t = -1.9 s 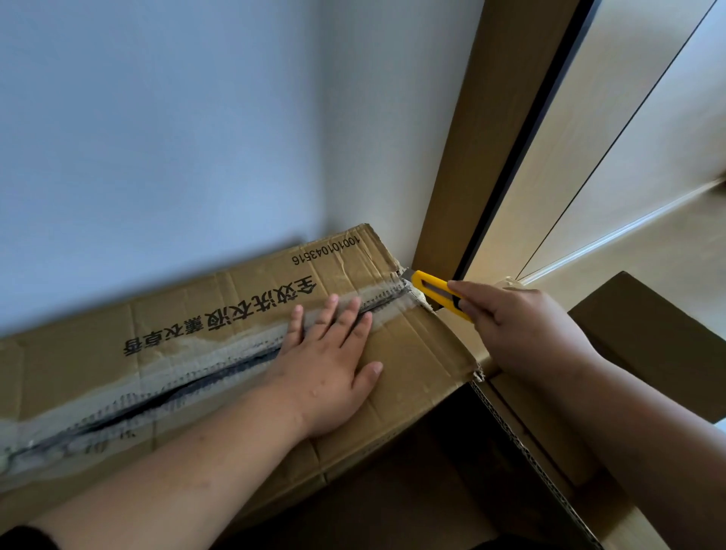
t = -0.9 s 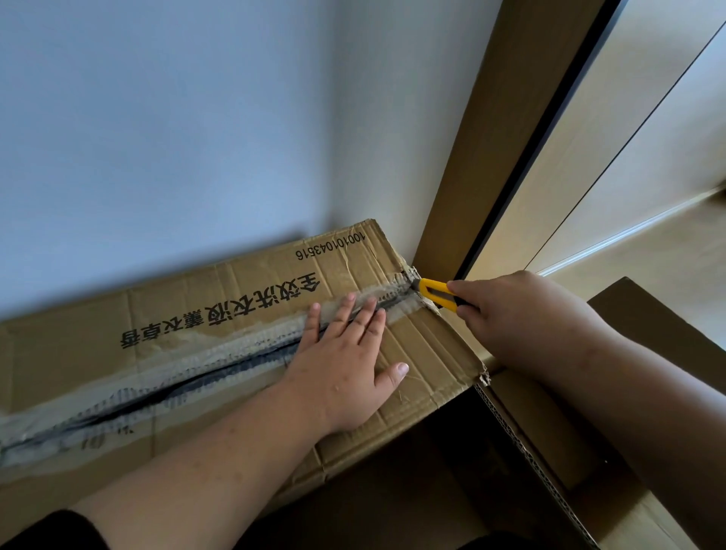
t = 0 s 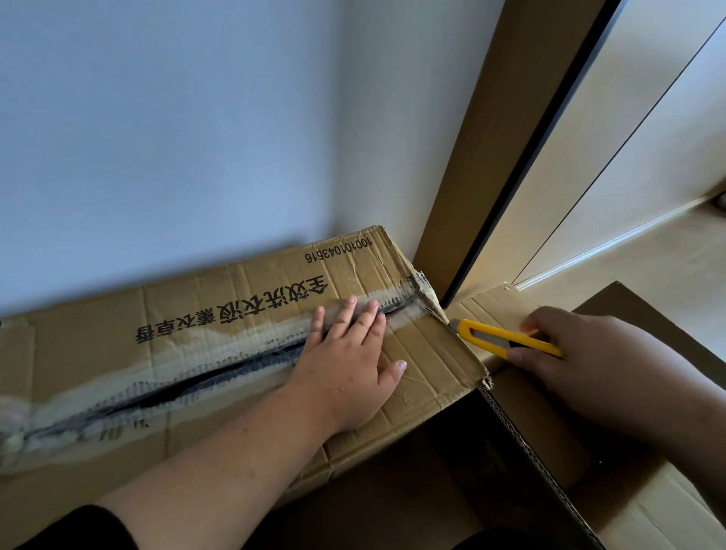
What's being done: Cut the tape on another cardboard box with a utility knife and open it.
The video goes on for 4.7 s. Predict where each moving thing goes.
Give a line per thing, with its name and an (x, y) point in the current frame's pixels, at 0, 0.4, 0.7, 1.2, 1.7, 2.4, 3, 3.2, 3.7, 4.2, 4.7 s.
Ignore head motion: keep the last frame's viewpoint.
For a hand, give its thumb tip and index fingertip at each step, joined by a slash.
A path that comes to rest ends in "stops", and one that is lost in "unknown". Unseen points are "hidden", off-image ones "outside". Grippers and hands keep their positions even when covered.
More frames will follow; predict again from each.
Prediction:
large printed cardboard box: (238, 369) (238, 369) (238, 369) (238, 369) (238, 369) (238, 369) (238, 369) (238, 369) (238, 369) (254, 370) (274, 362)
yellow utility knife: (505, 342) (452, 335) (306, 333) outside outside outside outside outside outside stops
left hand: (400, 356)/(382, 304) (337, 351)/(326, 324) (247, 364)/(243, 358) (48, 337)/(73, 366) outside (5, 434)/(25, 457) outside outside (31, 475)/(38, 488) (112, 407)/(123, 398) (142, 400)/(141, 400)
right hand: (502, 346)/(511, 338) (460, 326)/(480, 356) (328, 328)/(335, 354) (57, 383)/(43, 347) outside/(14, 420) outside/(28, 417) outside/(30, 418) outside/(66, 422) outside/(69, 419) (144, 394)/(167, 394) (172, 391)/(190, 388)

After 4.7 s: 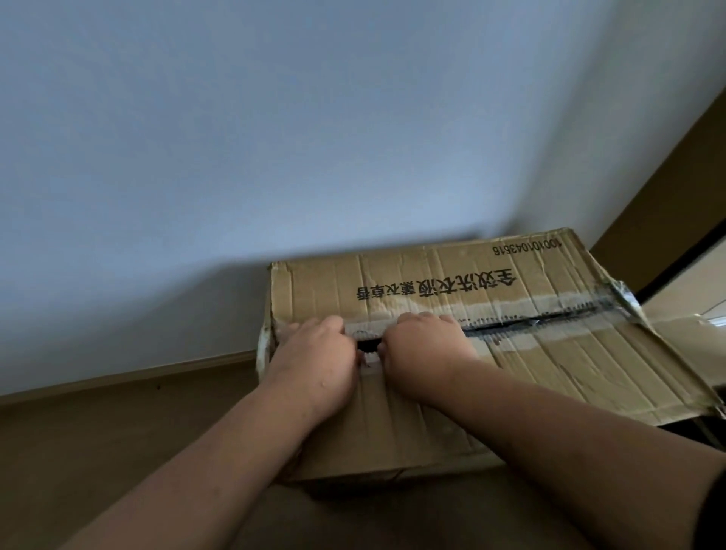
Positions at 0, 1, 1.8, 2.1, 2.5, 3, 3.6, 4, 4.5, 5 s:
large printed cardboard box: (459, 340) (457, 343) (458, 339) (461, 345) (484, 386) (482, 401) (430, 328) stops
clear plastic container: hidden hidden hidden hidden (421, 414) (421, 414) (421, 414) (419, 412) (416, 409) (440, 420)
left hand: (360, 346)/(350, 347) (321, 353)/(330, 346) (339, 333)/(334, 342) (339, 372)/(331, 376) (403, 371)/(395, 360) (420, 406)/(406, 392) (375, 403)/(368, 403) unknown
right hand: (382, 344)/(388, 346) (386, 334)/(392, 345) (392, 327)/(392, 334) (487, 356)/(468, 346) (574, 515)/(531, 479) (509, 507)/(505, 502) (469, 403)/(473, 401) unknown

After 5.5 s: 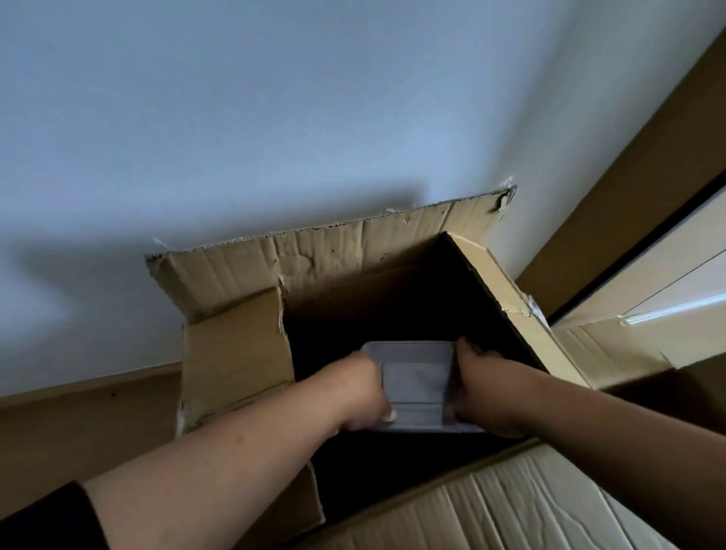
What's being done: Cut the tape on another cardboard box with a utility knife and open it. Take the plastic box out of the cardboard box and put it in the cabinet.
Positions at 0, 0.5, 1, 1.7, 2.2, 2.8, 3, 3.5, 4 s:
clear plastic container: (417, 386) (426, 341) hidden hidden hidden hidden hidden hidden hidden
left hand: (392, 415)/(371, 369) (379, 374)/(341, 331) unknown
right hand: (438, 409)/(461, 328) (462, 369)/(473, 264) unknown

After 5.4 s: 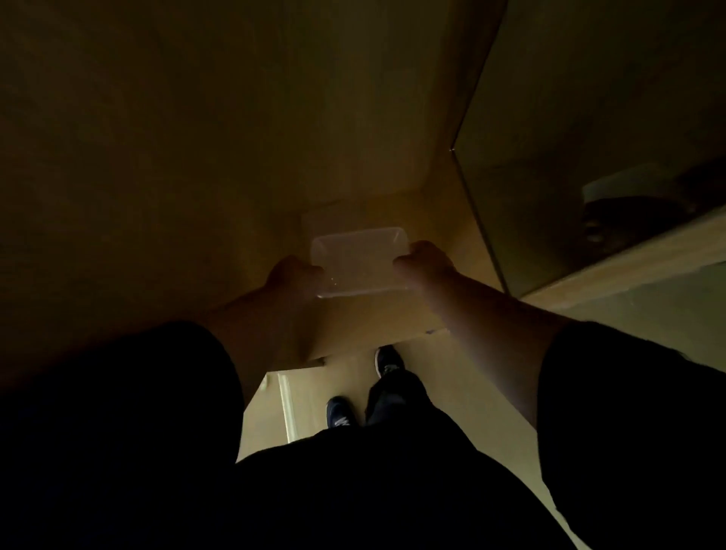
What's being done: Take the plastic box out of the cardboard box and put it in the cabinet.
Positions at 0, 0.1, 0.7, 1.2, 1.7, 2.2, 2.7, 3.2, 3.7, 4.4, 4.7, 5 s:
clear plastic container: (360, 262) (350, 251) (334, 229) (339, 220) (335, 217) (320, 210) (320, 210) (320, 210) hidden hidden hidden hidden
right hand: (399, 259)/(401, 257) (383, 245)/(387, 244) (363, 228)/(368, 228) (363, 226)/(367, 220) (352, 227)/(360, 209) (356, 217)/(362, 204) (319, 235)/(329, 206) (301, 276)/(316, 234) (199, 487)/(180, 412) outside outside outside

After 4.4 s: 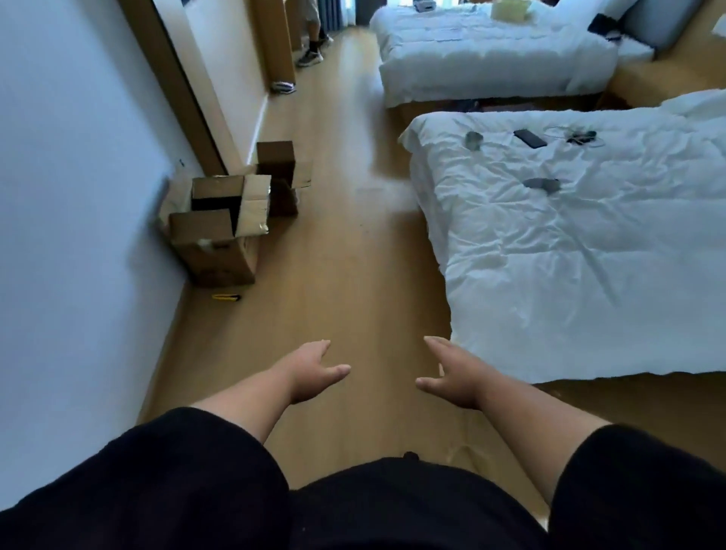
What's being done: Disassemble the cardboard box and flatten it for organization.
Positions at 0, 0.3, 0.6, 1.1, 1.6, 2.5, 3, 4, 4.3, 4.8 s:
left hand: (349, 365)/(327, 338) (341, 317)/(312, 300) (323, 283)/(294, 273) (271, 187)/(252, 189) (274, 164)/(256, 170) (257, 128)/(240, 141) (231, 126)/(215, 146) (282, 176)/(273, 191) (287, 195)/(273, 205) (268, 222)/(251, 213)
right hand: (415, 379)/(427, 332) (417, 302)/(416, 266) (383, 274)/(377, 242) (323, 188)/(328, 168) (314, 153)/(313, 141) (289, 106)/(282, 100) (260, 102)/(248, 101) (292, 146)/(280, 149) (291, 171)/(276, 173) (271, 197)/(252, 191)

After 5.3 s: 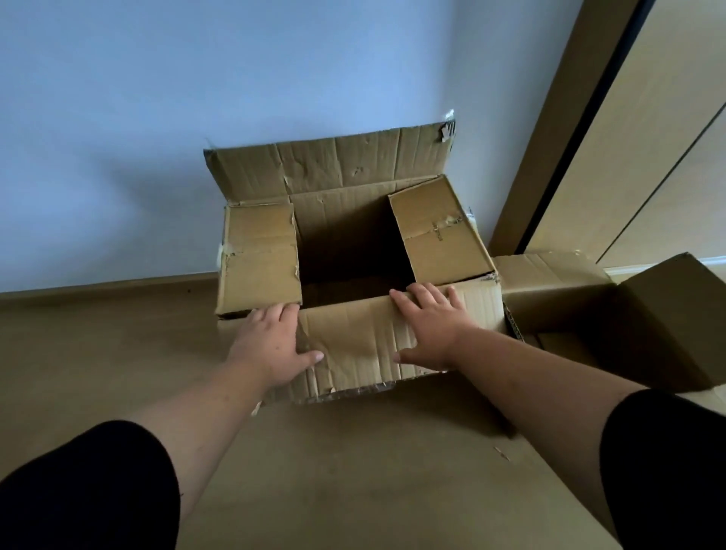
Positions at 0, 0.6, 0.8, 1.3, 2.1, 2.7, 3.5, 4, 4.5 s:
large printed cardboard box: (354, 272) (372, 362) (379, 394) (376, 401) (380, 420) (359, 379) (342, 405) (352, 439) (354, 462)
left hand: (324, 346)/(297, 297) (294, 477)/(278, 437) (301, 482)/(298, 461) (240, 437)/(238, 427) (261, 445)/(233, 433) (223, 411)/(192, 388) (206, 492)/(150, 452) outside/(140, 516) (15, 520)/(94, 481)
right hand: (391, 353)/(392, 283) (443, 461)/(435, 414) (437, 447)/(426, 422) (487, 410)/(510, 379) (489, 408)/(541, 404) (479, 361)/(510, 372) (455, 430)/(492, 410) (521, 448)/(525, 446) (577, 433)/(537, 432)

